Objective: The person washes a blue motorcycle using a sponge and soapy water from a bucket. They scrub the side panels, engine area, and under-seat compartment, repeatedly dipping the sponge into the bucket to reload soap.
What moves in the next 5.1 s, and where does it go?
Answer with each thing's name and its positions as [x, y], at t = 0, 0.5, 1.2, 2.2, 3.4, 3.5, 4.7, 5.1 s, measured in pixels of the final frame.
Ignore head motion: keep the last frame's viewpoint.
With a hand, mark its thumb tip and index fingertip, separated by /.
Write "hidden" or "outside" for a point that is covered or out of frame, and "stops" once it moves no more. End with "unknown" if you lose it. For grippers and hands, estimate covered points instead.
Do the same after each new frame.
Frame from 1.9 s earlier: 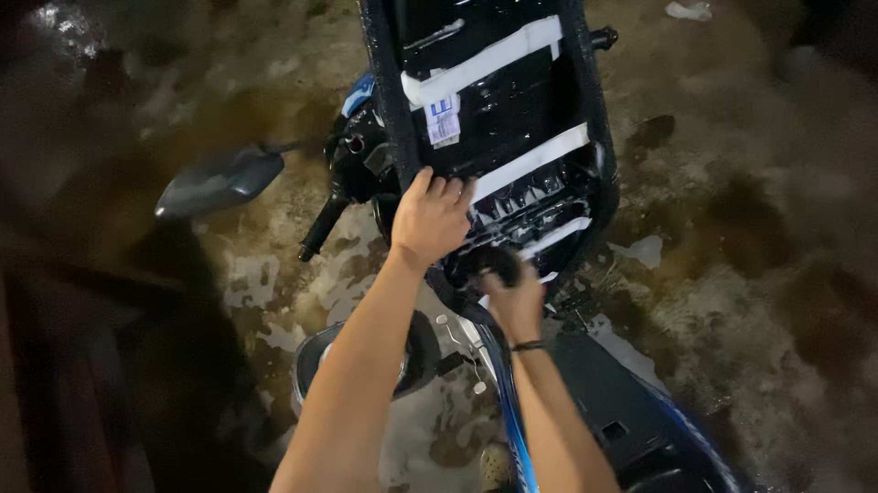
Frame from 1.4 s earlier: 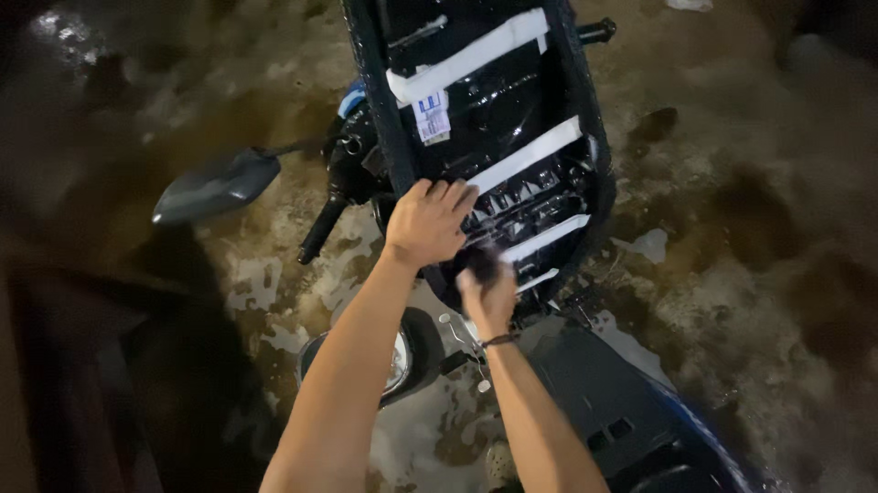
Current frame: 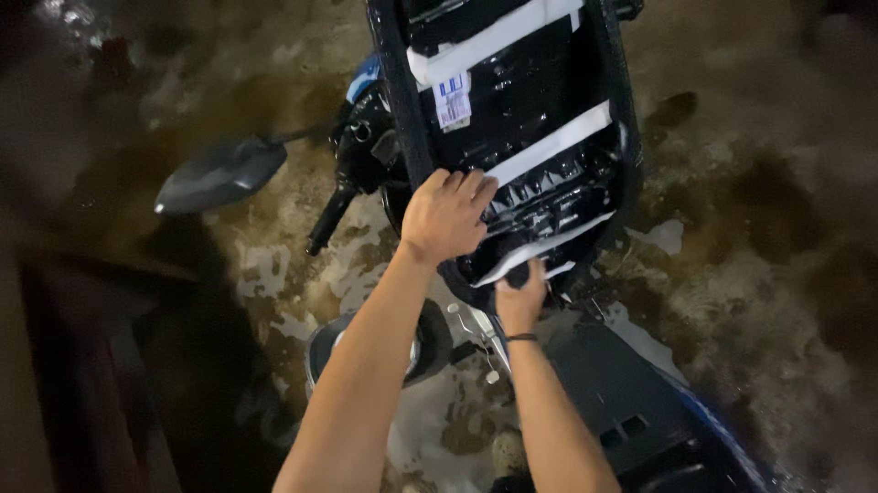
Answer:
black sponge: [519, 273] [561, 247] [551, 244] [615, 194] [446, 336] [433, 360] [252, 336] [328, 333]
left hand: [479, 222]/[488, 178] [478, 221]/[487, 180] [485, 217]/[493, 172] [484, 217]/[495, 177] [417, 348]/[412, 294] [391, 361]/[387, 319] [240, 371]/[217, 334] [319, 354]/[308, 333]
right hand: [500, 273]/[525, 254] [533, 240]/[551, 233] [536, 241]/[564, 230] [617, 217]/[636, 198] [453, 367]/[463, 301] [437, 395]/[447, 323] [288, 340]/[264, 306] [348, 337]/[335, 313]

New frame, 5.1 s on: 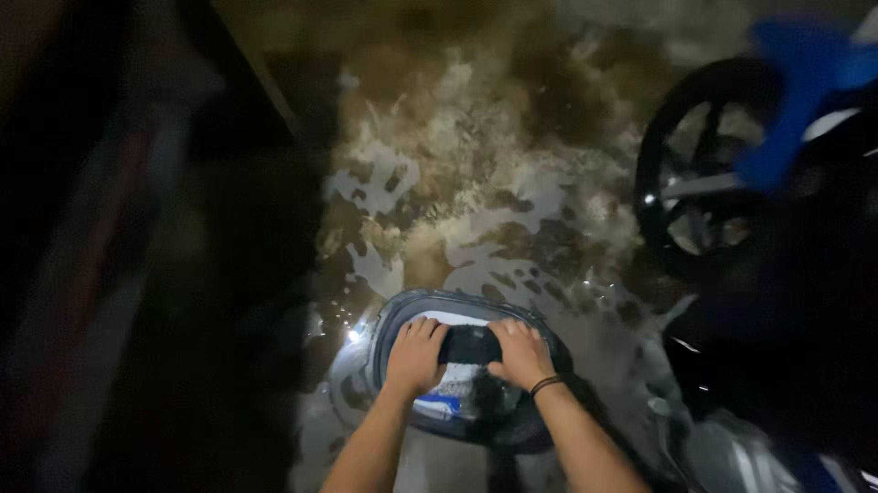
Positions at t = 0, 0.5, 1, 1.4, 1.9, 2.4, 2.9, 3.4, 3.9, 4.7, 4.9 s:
black sponge: [469, 344] [454, 356] [453, 352] [457, 364] [450, 320] [464, 319] [466, 314] [478, 414] outside outside outside
left hand: [443, 364]/[445, 327] [440, 364]/[449, 341] [435, 359]/[447, 338] [441, 371]/[454, 350] [436, 313]/[442, 303] [456, 311]/[455, 310] [439, 293]/[452, 288] [426, 375]/[448, 348] outside outside outside
right hand: [492, 366]/[491, 322] [472, 364]/[464, 343] [472, 357]/[464, 340] [464, 375]/[466, 353] [452, 325]/[456, 303] [470, 309]/[467, 310] [481, 303]/[481, 290] [510, 405]/[512, 369] outside outside outside

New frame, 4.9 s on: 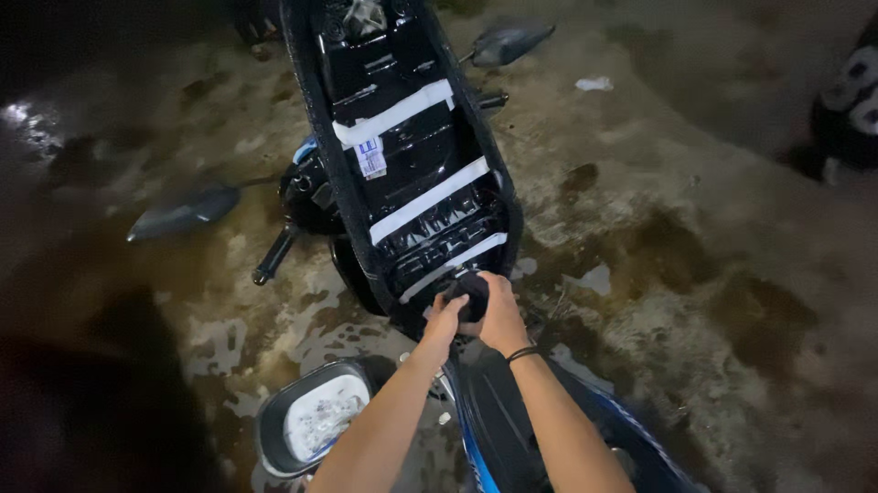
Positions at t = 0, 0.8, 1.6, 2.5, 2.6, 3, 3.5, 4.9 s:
black sponge: [468, 294] [444, 303] [516, 282] [450, 302] [457, 310] [446, 304] [453, 301] [511, 266]
left hand: [463, 295]/[457, 288] [429, 269]/[448, 236] [412, 276]/[455, 241] [399, 299]/[445, 245] [405, 287]/[447, 242] [406, 283]/[448, 242] [417, 274]/[448, 246] [423, 271]/[456, 244]
right hand: [461, 323]/[482, 276] [442, 310]/[459, 291] [500, 285]/[522, 273] [445, 311]/[446, 288] [445, 310]/[449, 292] [432, 306]/[449, 283] [443, 310]/[459, 289] [498, 270]/[522, 253]

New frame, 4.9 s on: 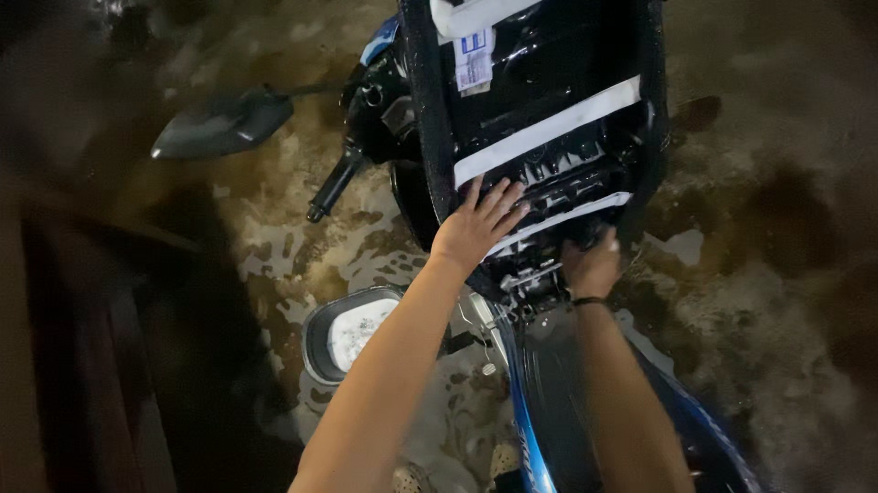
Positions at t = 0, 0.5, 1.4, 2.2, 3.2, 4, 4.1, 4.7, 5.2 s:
black sponge: [586, 237] [591, 233] [561, 256] [554, 287] [547, 293] [550, 290] [556, 294] [572, 283] [569, 299]
left hand: [479, 236]/[525, 207] [471, 236]/[526, 208] [477, 234]/[522, 199] [530, 266]/[560, 241] [521, 263]/[543, 244] [530, 269]/[544, 249] [525, 270]/[540, 253] [535, 272]/[544, 258] [544, 335]/[555, 302]
right hand: [568, 240]/[602, 223] [579, 245]/[605, 229] [548, 259]/[569, 244] [544, 284]/[575, 283] [540, 294]/[559, 286] [539, 302]/[554, 282] [541, 310]/[552, 285] [544, 303]/[557, 285] [553, 331]/[557, 313]

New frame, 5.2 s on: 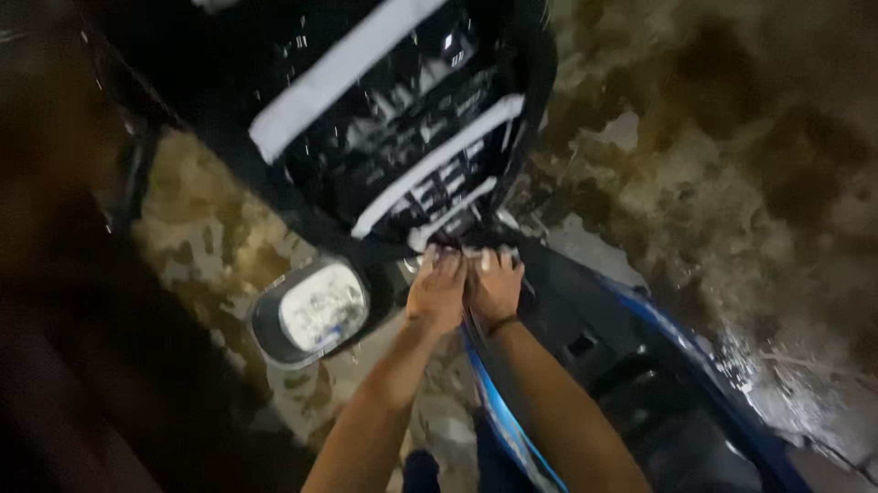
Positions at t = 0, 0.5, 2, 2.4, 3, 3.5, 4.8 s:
black sponge: [479, 246] [474, 250] [517, 245] [582, 305] [553, 284] [556, 337] [552, 349]
left hand: [457, 291]/[461, 256] [463, 338]/[447, 302] [508, 313]/[480, 284] [510, 310]/[485, 279] [505, 267]/[510, 233] [504, 252]/[514, 226] [508, 251]/[515, 224]
right hand: [471, 282]/[470, 263] [459, 287]/[458, 262] [501, 259]/[520, 237] [567, 327]/[570, 289] [529, 295]/[548, 274] [543, 343]/[560, 321] [551, 362]/[544, 334]

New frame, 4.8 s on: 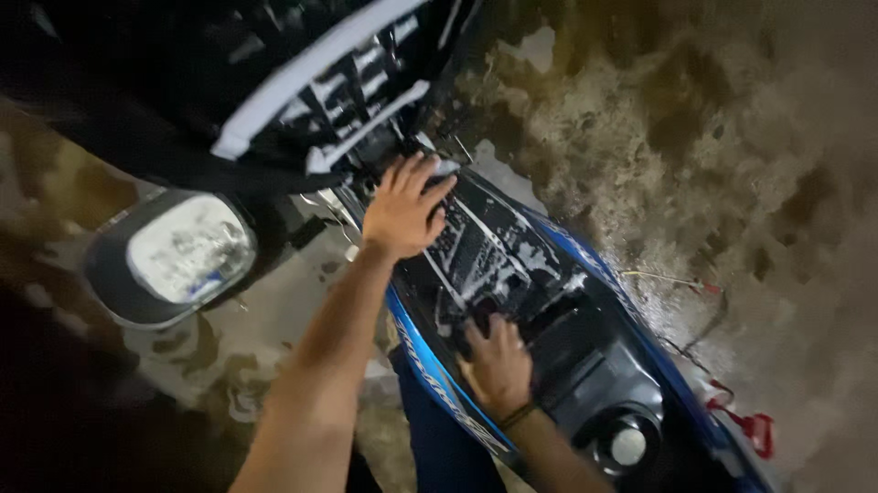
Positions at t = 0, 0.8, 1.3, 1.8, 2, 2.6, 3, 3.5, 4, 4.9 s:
black sponge: [483, 325] [425, 271] [420, 303] [508, 278] [453, 293] [140, 381] [58, 368] [112, 271] [173, 257] [170, 258]
left hand: [439, 210]/[450, 177] [438, 210]/[449, 179] [437, 215]/[448, 183] [435, 198]/[444, 165] [420, 228]/[434, 188] [152, 396]/[146, 334] [60, 408]/[45, 362] [106, 301]/[92, 276] [176, 278]/[173, 261] [153, 260]/[176, 262]
right hand: [481, 339]/[475, 309] [418, 295]/[420, 281] [416, 328]/[411, 305] [481, 286]/[501, 277] [436, 298]/[458, 284] [149, 389]/[124, 362] [80, 377]/[37, 345] [138, 266]/[111, 251] [193, 261]/[176, 242] [153, 255]/[166, 251]

